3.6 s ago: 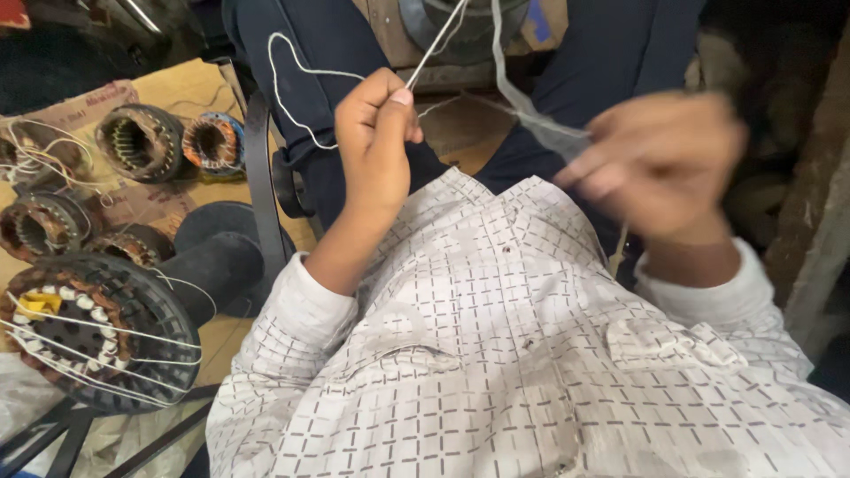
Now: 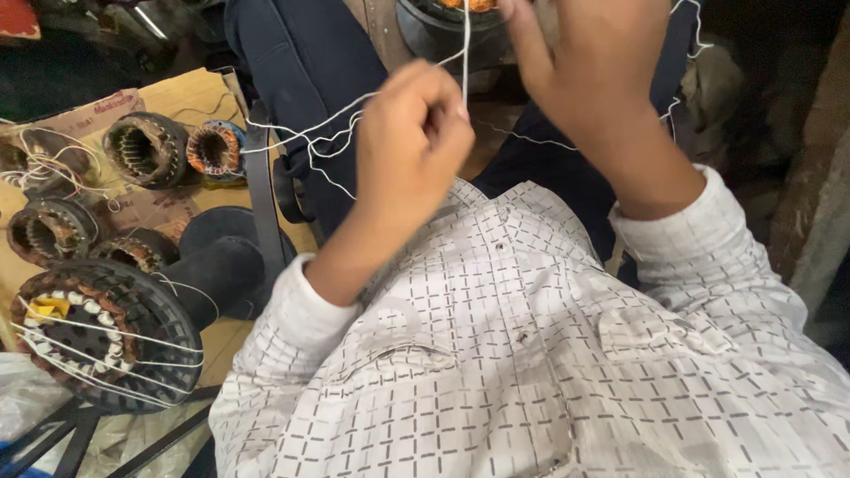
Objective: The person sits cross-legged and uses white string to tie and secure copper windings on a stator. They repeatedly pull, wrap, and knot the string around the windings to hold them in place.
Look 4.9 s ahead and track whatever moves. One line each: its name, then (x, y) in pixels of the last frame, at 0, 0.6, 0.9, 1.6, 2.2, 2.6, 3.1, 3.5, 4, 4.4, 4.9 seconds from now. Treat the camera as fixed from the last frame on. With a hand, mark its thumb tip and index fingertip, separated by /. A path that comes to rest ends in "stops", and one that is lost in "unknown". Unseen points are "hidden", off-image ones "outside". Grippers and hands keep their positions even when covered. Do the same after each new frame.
white string: (398, 90) (445, 84) (439, 112) (425, 91) (344, 70) (379, 70) (430, 130) (510, 150) (526, 183) (456, 46) (465, 109)
left hand: (461, 122)/(450, 124) (465, 147)/(459, 153) (471, 122)/(485, 121) (378, 73)/(396, 108) (187, 52)/(239, 109) (358, 97)/(245, 69) (340, 77)/(359, 114) (519, 197)/(513, 239) (491, 200)/(488, 208) (43, 122)/(43, 139) (506, 165)/(507, 174)
right hand: (505, 18)/(524, 24) (467, 121)/(453, 114) (467, 148)/(465, 145) (495, 100)/(488, 124) (462, 143)/(456, 123) (468, 172)/(479, 169) (495, 234)/(533, 229) (565, 316)/(588, 318) (696, 313)/(685, 327) (702, 206)/(687, 241) (531, 204)/(530, 203)

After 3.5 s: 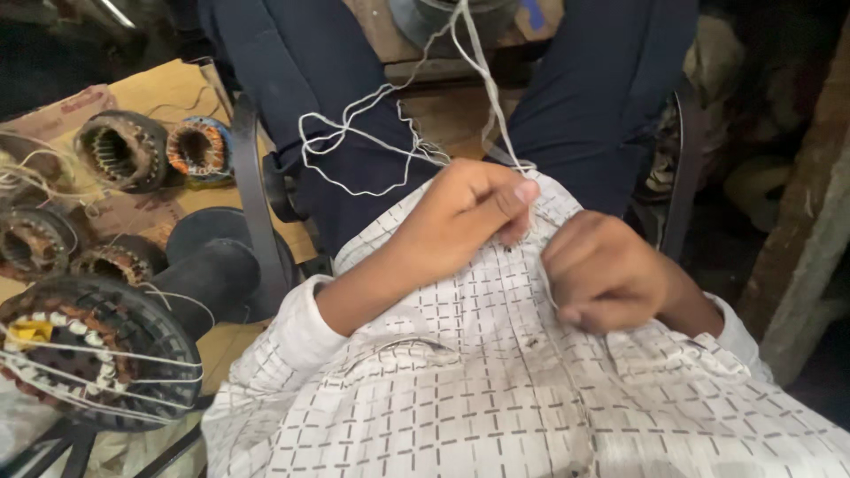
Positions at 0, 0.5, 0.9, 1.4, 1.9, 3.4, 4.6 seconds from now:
white string: (505, 133) (523, 167) (445, 22) (456, 90) (472, 78) (454, 86) (463, 7)
left hand: (516, 182)/(510, 227) (487, 187)/(484, 195) outside (500, 148)/(502, 158) (486, 143)/(477, 176) (458, 122)/(458, 155) (446, 36)/(445, 6)
right hand: (566, 305)/(589, 305) (704, 299)/(690, 312) (704, 186)/(688, 222) (528, 189)/(526, 188) (460, 148)/(457, 143) (478, 137)/(457, 116) (496, 29)/(507, 1)

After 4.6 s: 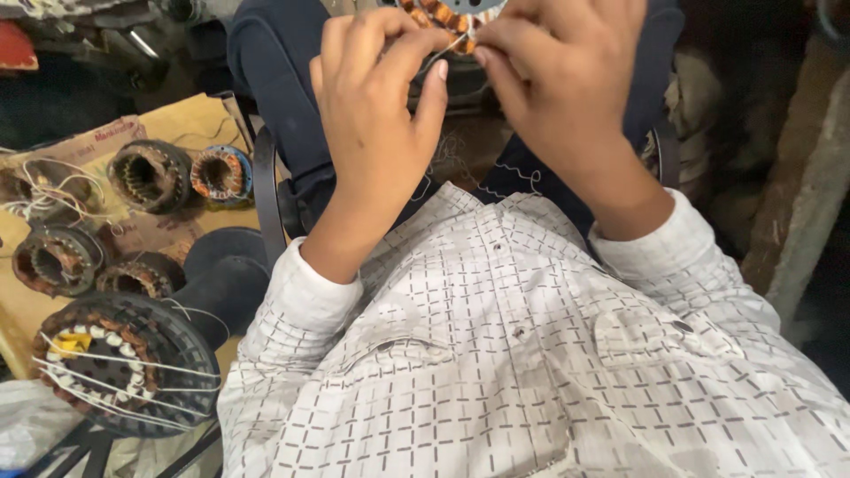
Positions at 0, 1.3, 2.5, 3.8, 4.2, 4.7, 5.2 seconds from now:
white string: (458, 42) (679, 53) (432, 34) (656, 35) (618, 125) (510, 81) (563, 195)
left hand: (442, 68)/(441, 43) outside outside/(339, 30) (571, 94)/(563, 40) (533, 28)/(562, 46) (517, 44)/(525, 68) (457, 98)/(453, 122)
right hand: (489, 62)/(498, 38) (802, 22)/(751, 35) (467, 71)/(480, 57) (818, 80)/(767, 89) (797, 230)/(776, 185) (514, 117)/(541, 82) (759, 226)/(729, 212)

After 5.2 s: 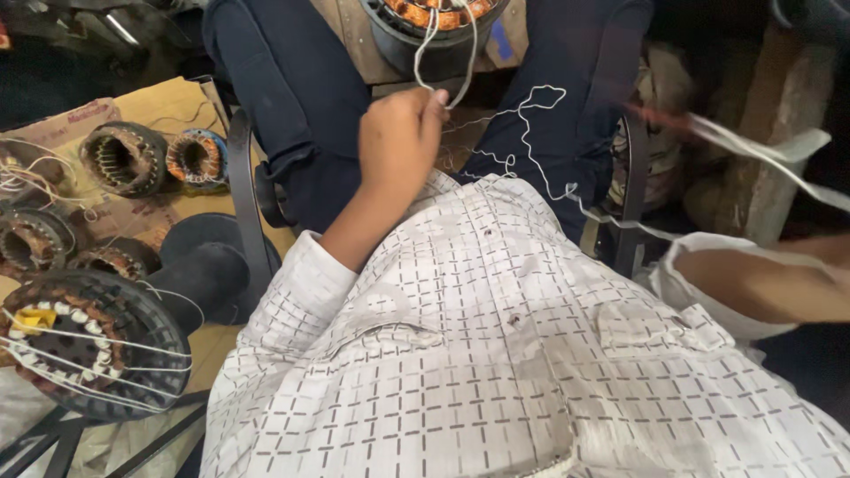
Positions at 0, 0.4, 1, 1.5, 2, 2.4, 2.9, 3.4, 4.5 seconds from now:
white string: (551, 186) (531, 127) (455, 86) (448, 88) (464, 74) (461, 130) (534, 160) (534, 161) (458, 113)
left hand: (446, 89)/(441, 114) (444, 100)/(437, 105) (437, 130)/(434, 133) (448, 103)/(448, 116) (444, 131)/(442, 116) (417, 97)/(432, 115) (361, 69)/(365, 103) (392, 93)/(319, 46) (142, 41)/(175, 73)
right hand: (746, 211)/(717, 198) (669, 127)/(684, 80) (448, 110)/(442, 117) (443, 130)/(451, 127) (471, 84)/(469, 123) (525, 157)/(523, 141) (620, 190)/(639, 155) (584, 216)/(617, 186) (739, 182)/(730, 183)

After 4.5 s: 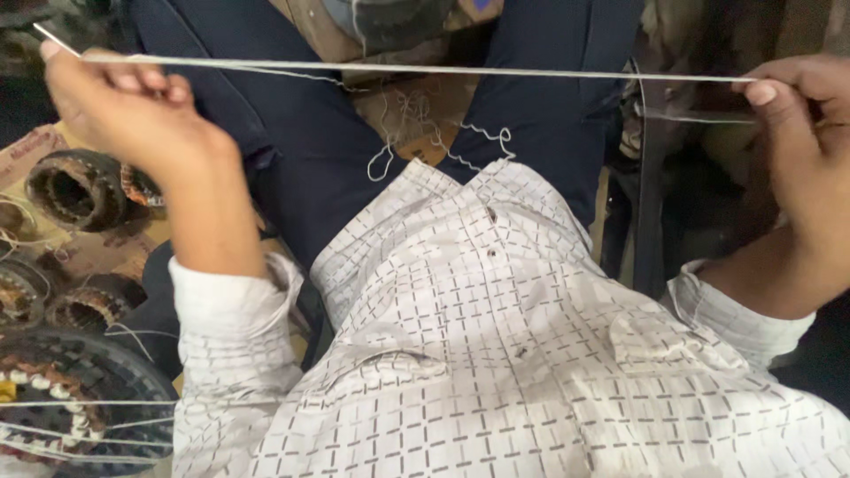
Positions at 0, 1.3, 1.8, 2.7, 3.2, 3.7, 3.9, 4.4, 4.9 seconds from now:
white string: (425, 70) (502, 73) (285, 98) (296, 104) (305, 101) (295, 104) (295, 103) (272, 105) (270, 106)
left hand: (58, 46)/(106, 78) (372, 83)/(338, 59) (445, 34)/outside (446, 80)/(406, 3) (464, 103)/(461, 65) (432, 25)/(408, 7) (448, 34)/(435, 26) (409, 1)/outside (409, 6)/outside
right hand: (757, 97)/(746, 100) (646, 35)/(652, 14) outside outside outside outside outside outside outside

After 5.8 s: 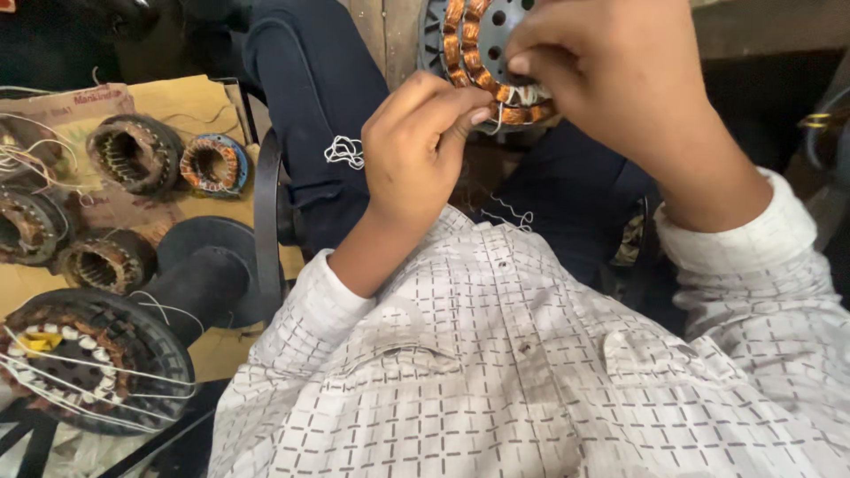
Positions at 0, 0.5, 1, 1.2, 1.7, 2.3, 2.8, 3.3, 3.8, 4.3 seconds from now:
white string: (345, 151) (352, 150) (477, 123) (481, 125) (348, 149) (361, 148) (345, 148) stops
left hand: (490, 106)/(484, 92) (500, 92)/(488, 97) (449, 103)/(436, 98) (446, 107)/(438, 106) (487, 125)/(473, 117) (525, 130)/(512, 132) (483, 111)/(473, 107) (495, 99)/(483, 84) (492, 109)/(480, 74) (495, 99)/(487, 93)
right hand: (520, 56)/(527, 55) (521, 87)/(532, 83) (534, 55)/(529, 57) (535, 60)/(531, 60) (539, 77)/(532, 61) (537, 82)/(536, 80) (527, 70)/(531, 72) (504, 68)/(503, 53) (511, 63)/(521, 65) (507, 73)/(519, 68)

